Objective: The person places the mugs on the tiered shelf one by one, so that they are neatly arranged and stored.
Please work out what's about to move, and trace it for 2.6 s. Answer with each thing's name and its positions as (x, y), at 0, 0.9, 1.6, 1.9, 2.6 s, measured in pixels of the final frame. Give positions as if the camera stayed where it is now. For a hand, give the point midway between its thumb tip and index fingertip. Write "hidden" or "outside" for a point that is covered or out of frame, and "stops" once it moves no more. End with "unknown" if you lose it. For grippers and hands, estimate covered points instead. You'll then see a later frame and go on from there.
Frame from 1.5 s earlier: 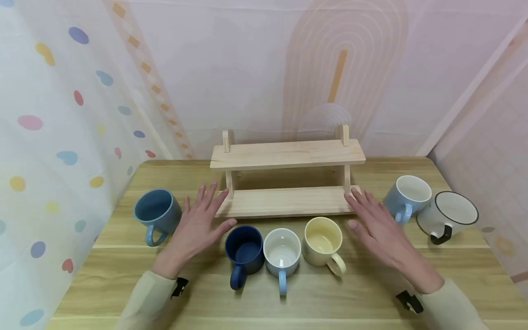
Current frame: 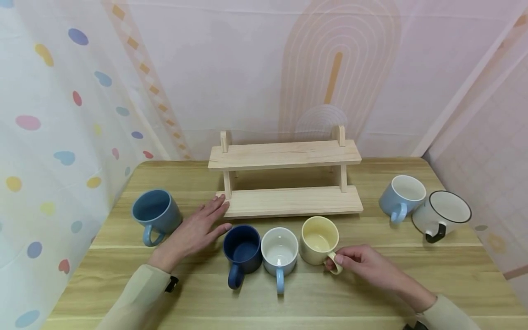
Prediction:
pale yellow mug: (319, 241) (330, 221) (341, 180) (345, 159) (342, 134)
right hand: (318, 260) (333, 240) (343, 201) (344, 181) (337, 150)

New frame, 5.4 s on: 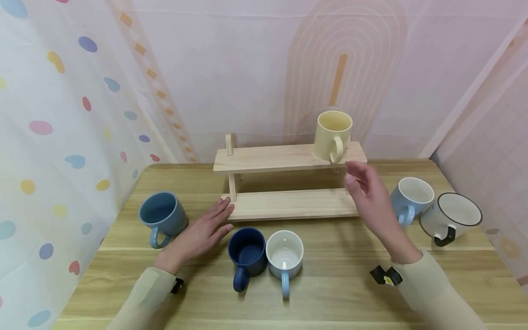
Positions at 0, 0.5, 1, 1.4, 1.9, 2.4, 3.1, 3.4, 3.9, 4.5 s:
light blue mug with white interior: (285, 256) (285, 256) (285, 256) (285, 256) (285, 256) (284, 256) (288, 250) (289, 246) (290, 240) (296, 216)
right hand: (334, 170) (325, 209) (310, 246) (296, 271) (283, 280) (274, 287) (286, 278) (290, 266) (294, 254) (297, 236)

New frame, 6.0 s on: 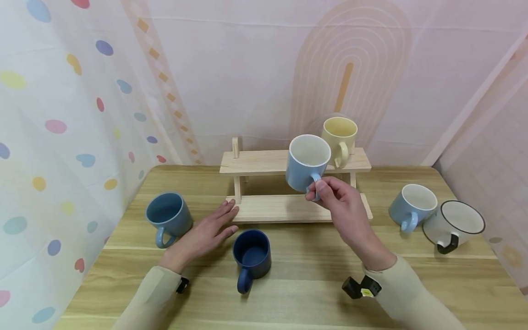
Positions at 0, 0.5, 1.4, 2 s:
light blue mug with white interior: (308, 163) (308, 152) (303, 144) (304, 142)
right hand: (300, 186) (299, 171) (290, 158) (289, 154)

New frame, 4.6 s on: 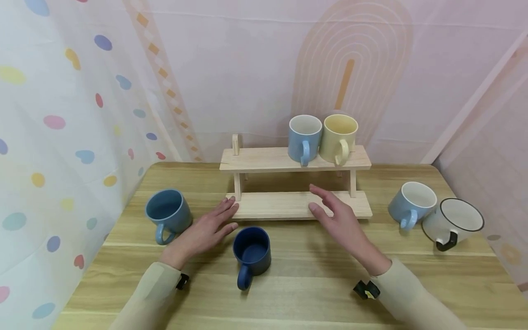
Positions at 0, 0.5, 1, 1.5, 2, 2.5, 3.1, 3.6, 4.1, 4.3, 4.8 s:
dark navy mug: (252, 251) (252, 251) (252, 251) (252, 251) (252, 250) (255, 250) (262, 243) (267, 217) (269, 192) (269, 185) (267, 162)
right hand: (297, 196) (276, 229) (257, 267) (241, 283) (233, 286) (251, 276) (268, 257) (270, 236) (267, 216) (263, 208) (258, 185)

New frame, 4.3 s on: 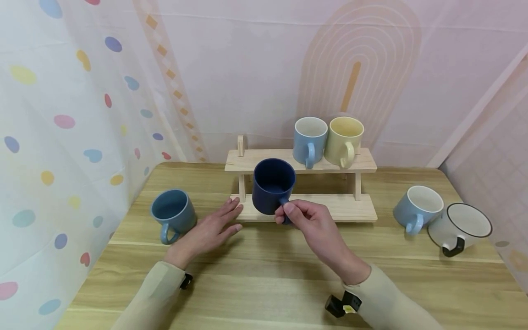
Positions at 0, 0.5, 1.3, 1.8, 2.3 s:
dark navy mug: (274, 186) (272, 164) (272, 143) (272, 138) (272, 137)
right hand: (268, 209) (263, 186) (257, 160) (254, 151) (254, 150)

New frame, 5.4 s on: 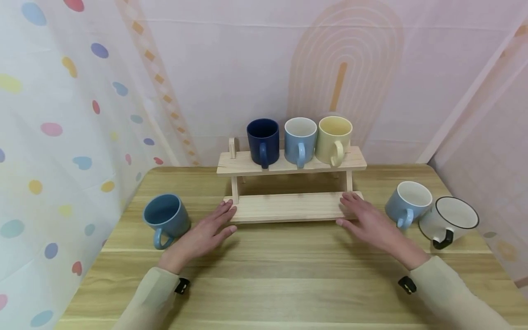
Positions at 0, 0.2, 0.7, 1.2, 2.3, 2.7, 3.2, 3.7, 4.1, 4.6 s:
teal blue mug: (167, 217) (167, 217) (167, 217) (167, 217) (167, 217) (167, 217) (166, 216) (165, 212) (174, 207) (190, 204)
left hand: (224, 216) (224, 215) (196, 207) (153, 215) (145, 234) (154, 234) (153, 237) (153, 235) (161, 233) (177, 231)

